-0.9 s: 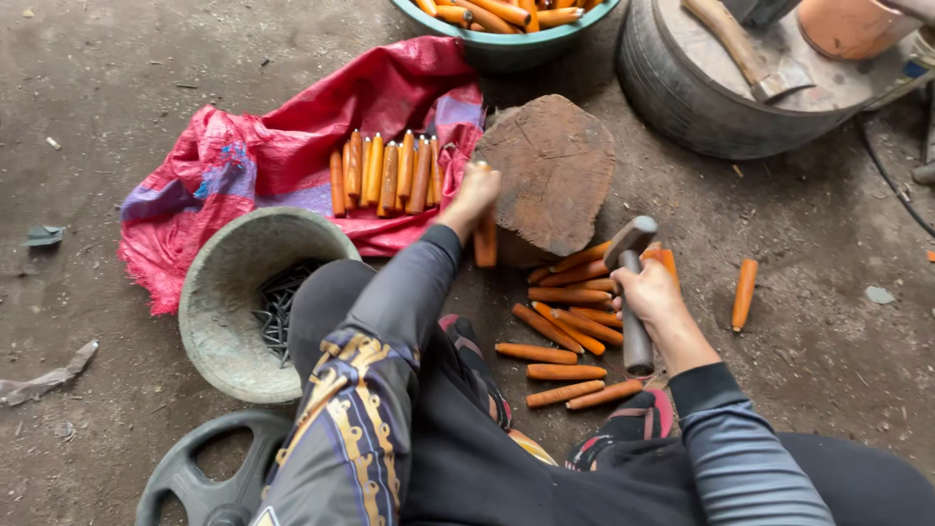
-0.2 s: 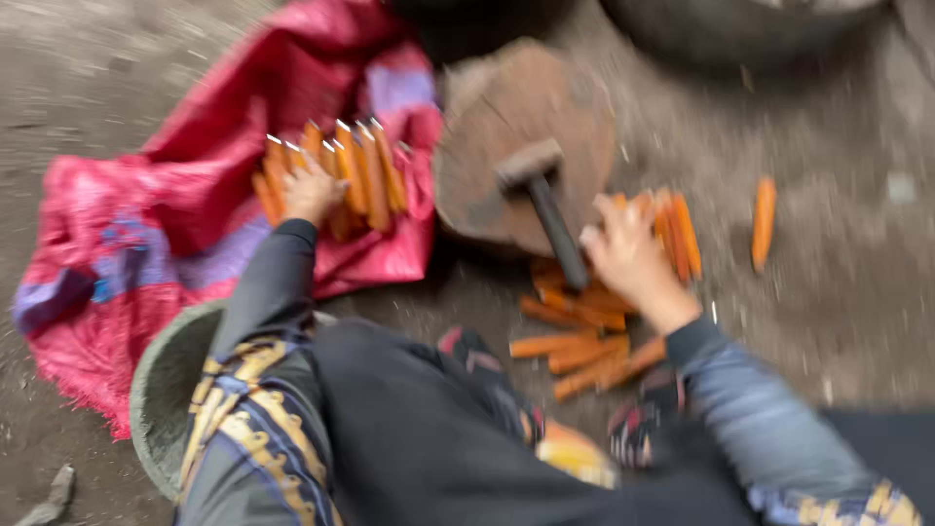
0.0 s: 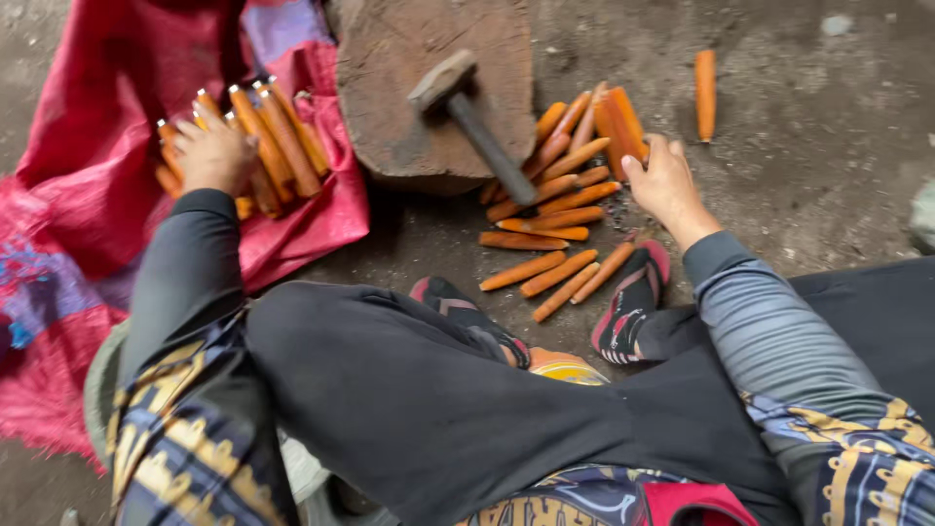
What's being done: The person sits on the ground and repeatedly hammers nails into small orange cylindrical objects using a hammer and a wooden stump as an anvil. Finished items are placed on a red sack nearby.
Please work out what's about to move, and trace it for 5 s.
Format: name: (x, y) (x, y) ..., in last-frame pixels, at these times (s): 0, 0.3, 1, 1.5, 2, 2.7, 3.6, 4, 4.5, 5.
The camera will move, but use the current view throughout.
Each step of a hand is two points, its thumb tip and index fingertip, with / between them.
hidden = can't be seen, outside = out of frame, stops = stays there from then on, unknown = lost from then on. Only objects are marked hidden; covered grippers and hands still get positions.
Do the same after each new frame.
orange wooden handle: (178, 155) (189, 156) (219, 160) stops
brownish-orange wooden handle: (603, 272) (603, 272) (603, 272) (603, 272) (603, 272) (564, 306) (660, 213) (654, 204) (633, 195) (611, 208)
bunch of orange wooden handles: (621, 129) (621, 129) (621, 129) (612, 161) (584, 194) (574, 227) stops
left hand: (256, 134)/(196, 96) (344, 74)/(300, 14) (522, 229)/(518, 204) (522, 292)/(533, 252) (520, 306)/(534, 278) (478, 288)/(473, 265) (572, 231)/(555, 211) (556, 213)/(537, 196) (553, 208)/(527, 196) (572, 212)/(555, 191)
right hand: (624, 155)/(645, 131) (636, 231)/(642, 230) (571, 224)/(574, 223) (561, 206)/(601, 171) (542, 231)/(552, 211) (547, 301)/(546, 306) (587, 248)/(590, 245) (576, 245)/(581, 247) (569, 240)/(580, 234) (609, 161)/(608, 149)

